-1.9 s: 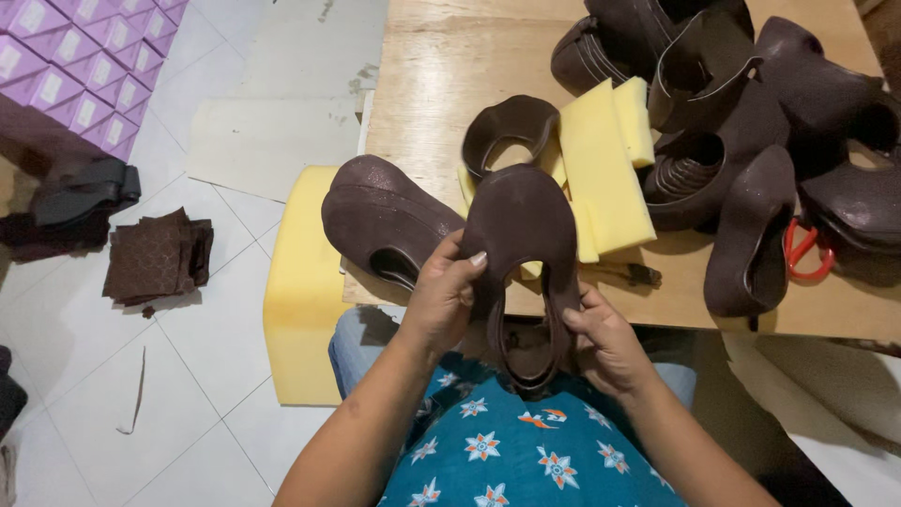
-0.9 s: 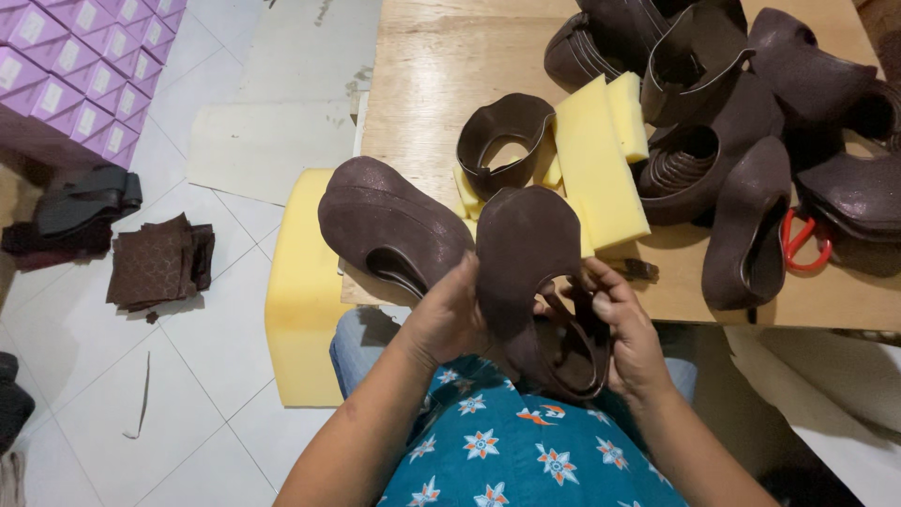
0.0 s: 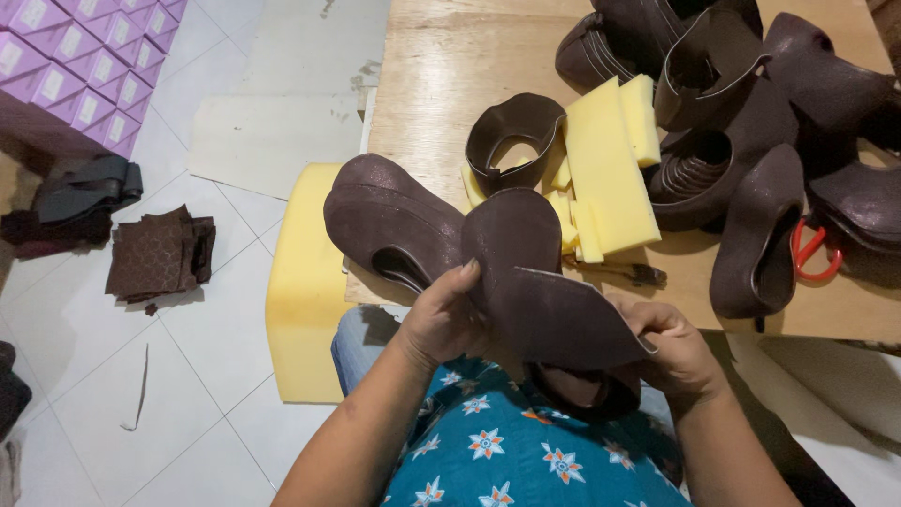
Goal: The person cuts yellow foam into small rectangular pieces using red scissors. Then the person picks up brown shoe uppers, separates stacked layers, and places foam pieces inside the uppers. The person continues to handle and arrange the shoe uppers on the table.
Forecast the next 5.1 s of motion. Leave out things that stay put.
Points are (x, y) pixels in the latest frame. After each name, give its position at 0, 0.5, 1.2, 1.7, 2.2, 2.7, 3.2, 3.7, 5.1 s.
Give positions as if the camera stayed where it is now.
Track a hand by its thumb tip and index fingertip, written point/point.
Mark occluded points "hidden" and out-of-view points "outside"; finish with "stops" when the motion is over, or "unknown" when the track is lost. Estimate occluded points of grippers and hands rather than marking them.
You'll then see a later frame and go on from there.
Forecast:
thin stack of brown shoe uppers: (556, 310) (552, 288) (535, 302) (443, 254) (437, 245) (436, 208) (426, 213) (422, 217) (419, 217)
stack of glossy brown shoe uppers: (390, 225) (390, 225) (390, 225) (390, 225) (369, 179) (413, 126) (405, 124) stops
left hand: (468, 265)/(514, 264) (484, 278)/(501, 250) (472, 311)/(476, 258) (343, 270)/(333, 261) (442, 253)/(377, 240) (425, 206)/(382, 182) (376, 207)/(401, 191) (375, 213)/(394, 200) (368, 404)/(293, 377)
right hand: (637, 340)/(630, 338) (632, 292)/(613, 276) (607, 289)/(592, 269) (489, 228)/(489, 220) (467, 230)/(471, 216) (467, 227)/(483, 197) (480, 267)/(485, 233) (478, 271)/(480, 235) (544, 261)/(540, 251)

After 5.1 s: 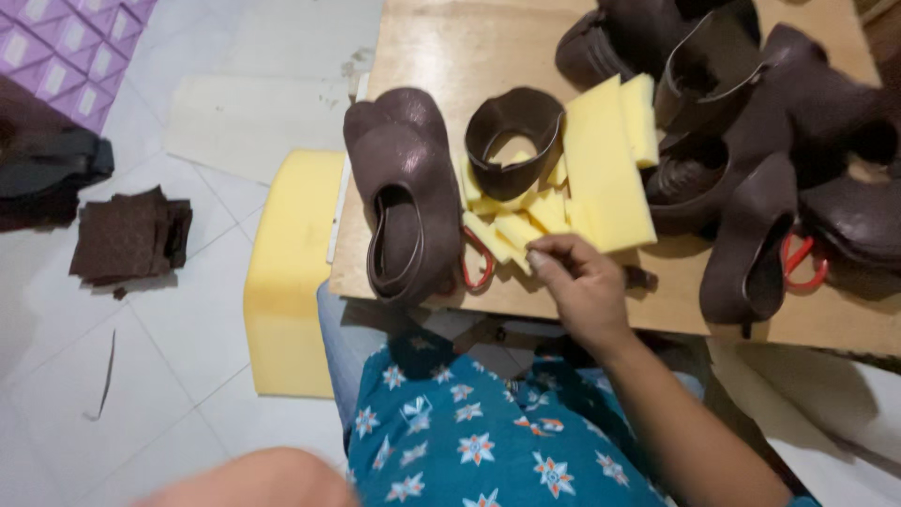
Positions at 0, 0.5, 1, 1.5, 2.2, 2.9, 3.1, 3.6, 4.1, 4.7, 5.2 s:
thick stack of nested brown shoe uppers: (650, 24) (650, 24) (650, 24) (650, 24) (650, 24) (650, 24) (650, 24) outside (673, 2) outside (647, 100)
left hand: (354, 405)/(273, 375) (391, 403)/(315, 349) (418, 342)/(368, 281) (423, 307)/(382, 249) (391, 381)/(322, 318) (347, 427)/(218, 382) (358, 386)/(233, 344) (487, 276)/(466, 221) (479, 280)/(463, 236) (476, 270)/(464, 232) (496, 222)/(523, 211)
right hand: (535, 259)/(531, 249) (527, 265)/(525, 256) (519, 272)/(517, 265) (518, 274)/(516, 266) (520, 273)/(518, 265) (535, 242)/(532, 233) (578, 171)/(585, 155) (613, 11)/outside (615, 56)/(649, 37) (687, 1)/outside (632, 200)/(630, 170)

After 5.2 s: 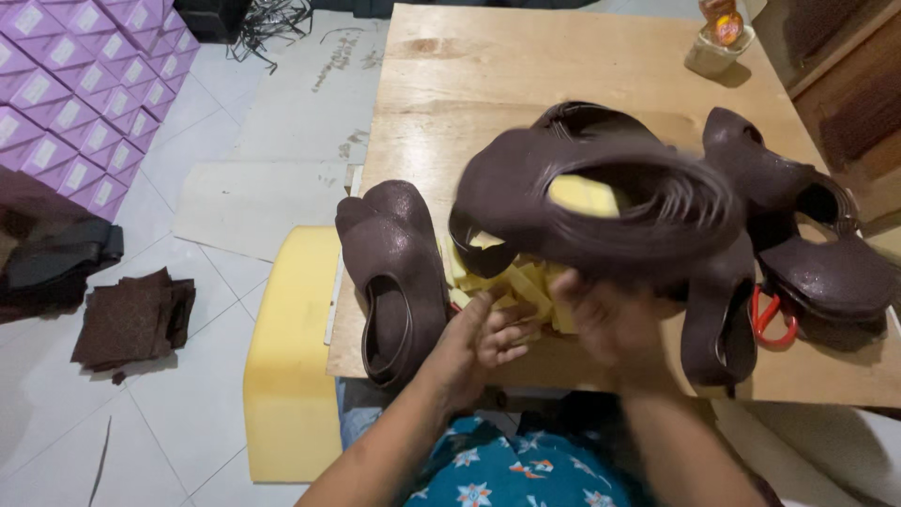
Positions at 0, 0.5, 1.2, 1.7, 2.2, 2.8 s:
thick stack of nested brown shoe uppers: (598, 197) (500, 316) (504, 311) (505, 310) (513, 306) (528, 310)
left hand: (482, 299)/(509, 283) (444, 299)/(479, 284) (459, 283)/(472, 265) (465, 280)/(479, 267) (471, 277)/(479, 263) (483, 288)/(489, 273)
right hand: (606, 270)/(602, 242) (579, 322)/(552, 320) (527, 321)/(545, 262) (532, 321)/(550, 267) (537, 323)/(562, 274) (553, 310)/(570, 267)

